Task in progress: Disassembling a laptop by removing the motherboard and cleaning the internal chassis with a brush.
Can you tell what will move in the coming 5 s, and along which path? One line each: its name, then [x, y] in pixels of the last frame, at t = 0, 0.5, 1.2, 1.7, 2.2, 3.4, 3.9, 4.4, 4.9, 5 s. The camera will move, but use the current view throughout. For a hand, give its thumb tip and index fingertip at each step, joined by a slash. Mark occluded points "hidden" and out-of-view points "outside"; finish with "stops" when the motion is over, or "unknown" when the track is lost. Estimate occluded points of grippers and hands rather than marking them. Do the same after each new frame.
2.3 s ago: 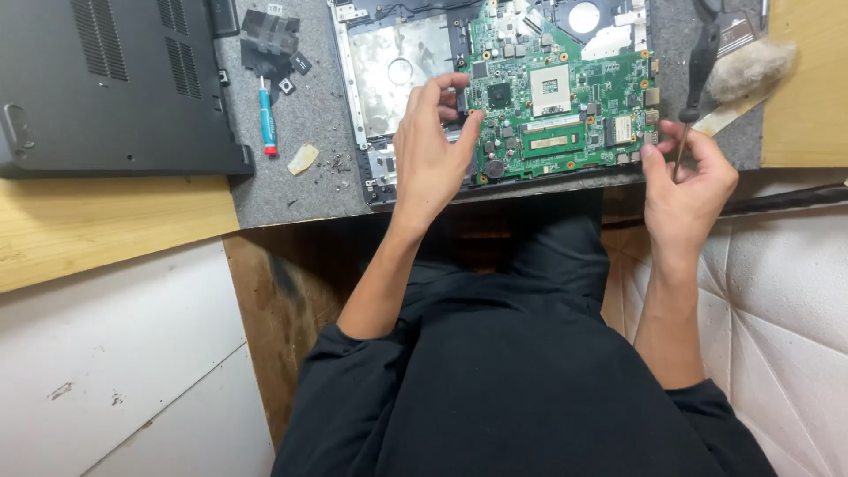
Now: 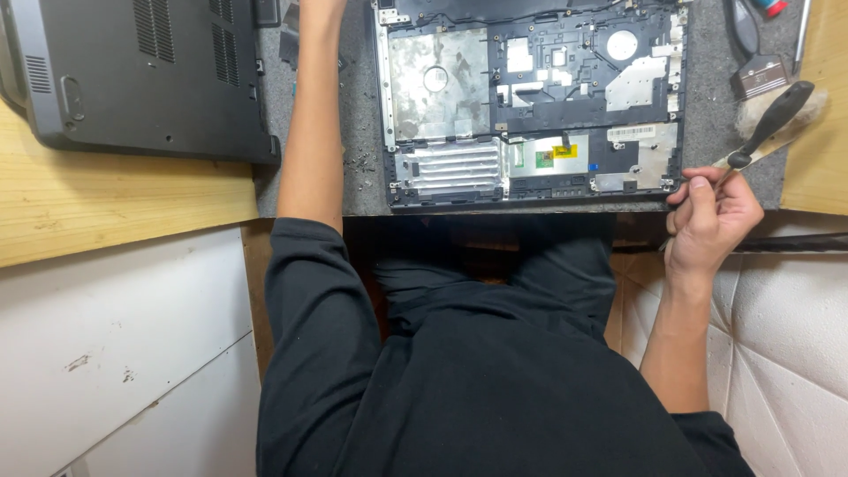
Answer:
long black-handled screwdriver: [746, 151] [746, 153] [729, 150] [725, 156] [725, 157] [726, 161] [727, 163] [731, 159] stops
right hand: [696, 178]/[687, 177] [696, 178]/[687, 175] [677, 172]/[684, 169] [676, 175]/[684, 171] [681, 178]/[683, 171] [688, 179]/[684, 171] stops

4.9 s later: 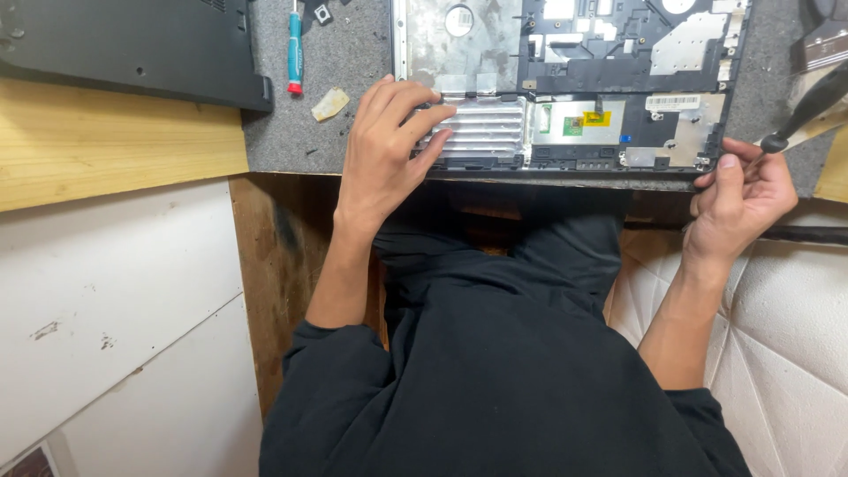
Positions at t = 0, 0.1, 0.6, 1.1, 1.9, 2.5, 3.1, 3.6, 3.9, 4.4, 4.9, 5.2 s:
long black-handled screwdriver: [779, 136] [781, 138] [782, 142] [783, 139] [776, 148] [773, 154] stops
left hand: [446, 122]/[447, 110] [428, 125]/[428, 105] [421, 140]/[394, 94] [416, 129]/[402, 92] unknown

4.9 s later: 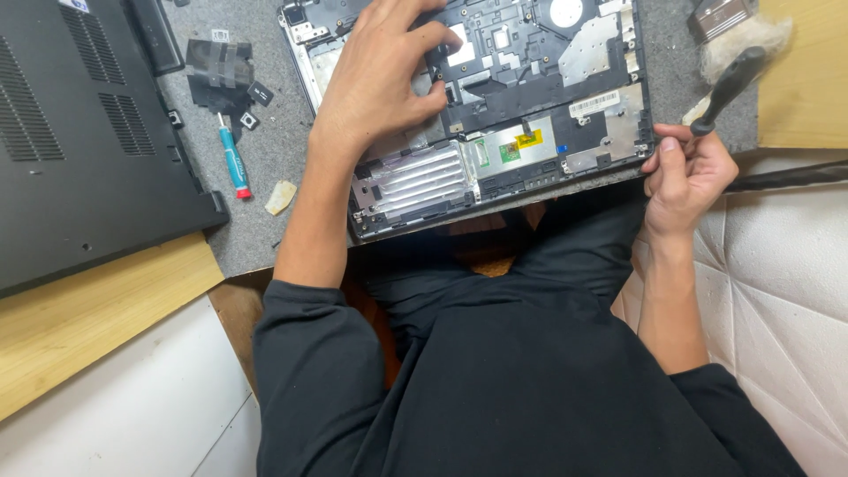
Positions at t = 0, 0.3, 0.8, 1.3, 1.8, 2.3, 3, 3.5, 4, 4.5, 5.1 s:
left hand: [438, 81]/[447, 49] [437, 85]/[450, 50] [433, 89]/[444, 59] [435, 89]/[444, 59] [438, 88]/[447, 55] [436, 86]/[436, 63] [426, 78]/[426, 83] [425, 76]/[425, 78] [424, 68]/[436, 78] [421, 69]/[425, 75] [420, 74]/[431, 78]

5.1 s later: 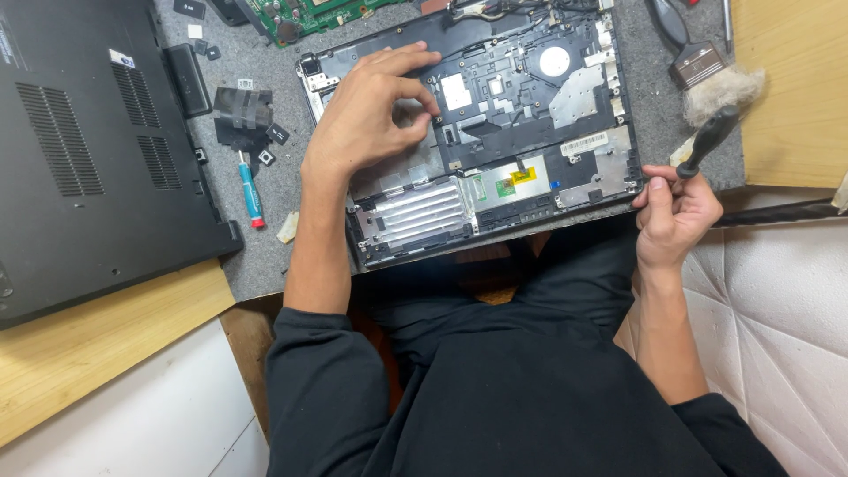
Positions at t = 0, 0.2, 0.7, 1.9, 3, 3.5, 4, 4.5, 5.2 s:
long black-handled screwdriver: [692, 164] [691, 165] [692, 163] [691, 166] [683, 133] [696, 148] [695, 152] [699, 154] [701, 157]
left hand: [422, 117]/[432, 120] [429, 122]/[434, 124] [427, 116]/[427, 118] [393, 64]/[393, 39] [404, 58]/[402, 27] unknown

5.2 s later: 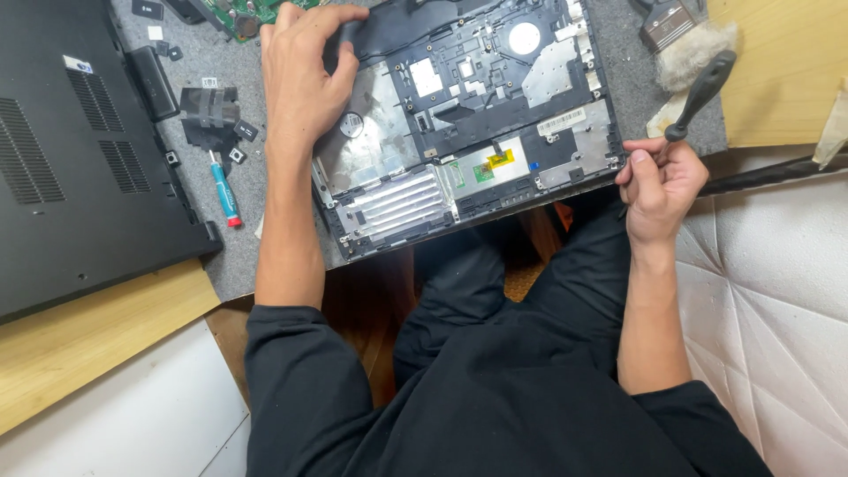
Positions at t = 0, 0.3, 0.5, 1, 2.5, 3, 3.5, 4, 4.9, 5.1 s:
long black-handled screwdriver: [680, 126] [688, 129] [702, 138] [702, 138] [728, 152] [628, 45] [615, 50] stops
paintbrush with fluffy bristles: [669, 24] [669, 24] [669, 24] [669, 24] [669, 24] [669, 24] [634, 8] outside outside outside
left hand: [343, 46]/[365, 18] [338, 51]/[364, 6] [315, 44]/outside [276, 10]/[309, 9] [338, 27]/[341, 20] [337, 24]/[334, 31] [340, 22]/[336, 30] stops
right hand: [638, 150]/[628, 147] [640, 147]/[631, 145] [641, 147]/[633, 146] [642, 150]/[633, 148] [694, 151]/[657, 172] [667, 80]/[641, 49] unknown

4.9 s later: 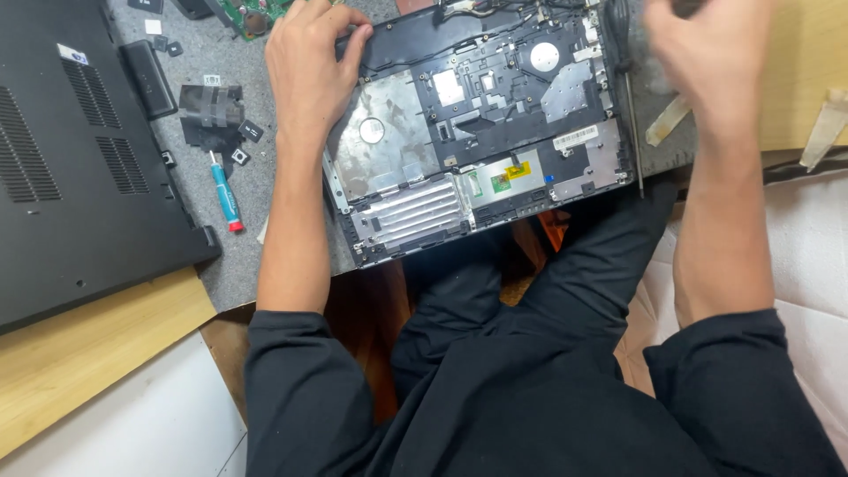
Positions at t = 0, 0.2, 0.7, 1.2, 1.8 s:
paintbrush with fluffy bristles: [673, 27] [629, 2] [600, 12] [658, 79] [751, 68]
right hand: outside [587, 9]/[613, 16] [597, 13]/[614, 5] [621, 65]/[634, 68] [729, 33]/[731, 27]

